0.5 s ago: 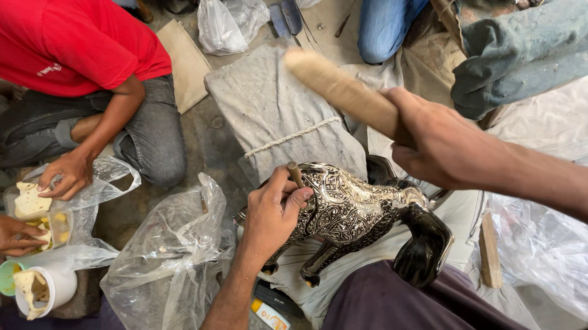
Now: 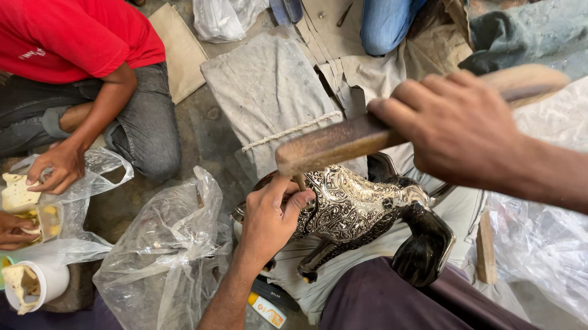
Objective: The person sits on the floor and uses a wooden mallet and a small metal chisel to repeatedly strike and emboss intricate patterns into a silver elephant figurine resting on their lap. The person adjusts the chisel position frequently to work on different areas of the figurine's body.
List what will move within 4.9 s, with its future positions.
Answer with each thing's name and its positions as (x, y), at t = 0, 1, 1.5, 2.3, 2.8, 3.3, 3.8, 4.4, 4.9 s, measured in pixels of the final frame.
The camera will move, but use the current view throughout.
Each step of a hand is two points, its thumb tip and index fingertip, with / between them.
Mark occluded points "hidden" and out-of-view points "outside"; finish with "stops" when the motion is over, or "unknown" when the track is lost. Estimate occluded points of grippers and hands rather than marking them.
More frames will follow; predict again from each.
wooden mallet: (413, 119) (364, 104) (368, 83) (421, 113) (368, 112) (431, 149) (429, 192) (437, 208) (434, 201)
small metal chisel: (300, 182) (298, 176) (298, 177) (302, 178) (301, 177) (308, 179) (343, 190) (353, 193) (353, 188)
left hand: (313, 191)/(298, 184) (314, 189)/(300, 179) (313, 186)/(302, 176) (314, 186)/(303, 176) (316, 189)/(303, 178) (319, 190)/(305, 176) (333, 198)/(350, 178) (332, 198)/(354, 185) (332, 197)/(352, 183)
right hand: (414, 124)/(387, 101) (415, 128)/(392, 95) (408, 131)/(394, 90) (422, 122)/(381, 91) (421, 129)/(388, 103) (433, 153)/(412, 123) (447, 223)/(450, 183) (458, 229)/(466, 189) (459, 224)/(465, 184)

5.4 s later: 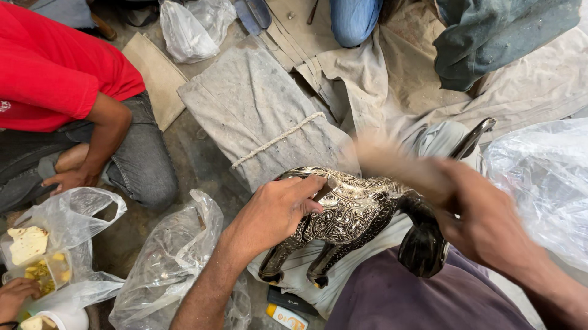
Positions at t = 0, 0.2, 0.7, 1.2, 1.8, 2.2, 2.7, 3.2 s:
wooden mallet: (413, 174) (418, 170) (405, 170) (424, 138) (423, 141) (395, 165) (390, 143) (417, 88)
small metal chisel: (322, 191) (319, 194) (319, 187) (313, 182) (310, 186) (305, 188) (303, 183) (292, 184)
left hand: (300, 206)/(319, 189) (302, 209)/(320, 190) (306, 201)/(317, 184) (308, 195)/(312, 175) (304, 200)/(306, 179) (303, 200)/(303, 183) (306, 202)/(296, 186) (300, 200)/(290, 180)
right hand: (441, 206)/(435, 164) (440, 206)/(437, 164) (435, 196)/(428, 156) (441, 183)/(434, 143) (427, 176)/(432, 143) (431, 178)/(414, 141) (420, 159)/(402, 124) (408, 160)/(405, 118)

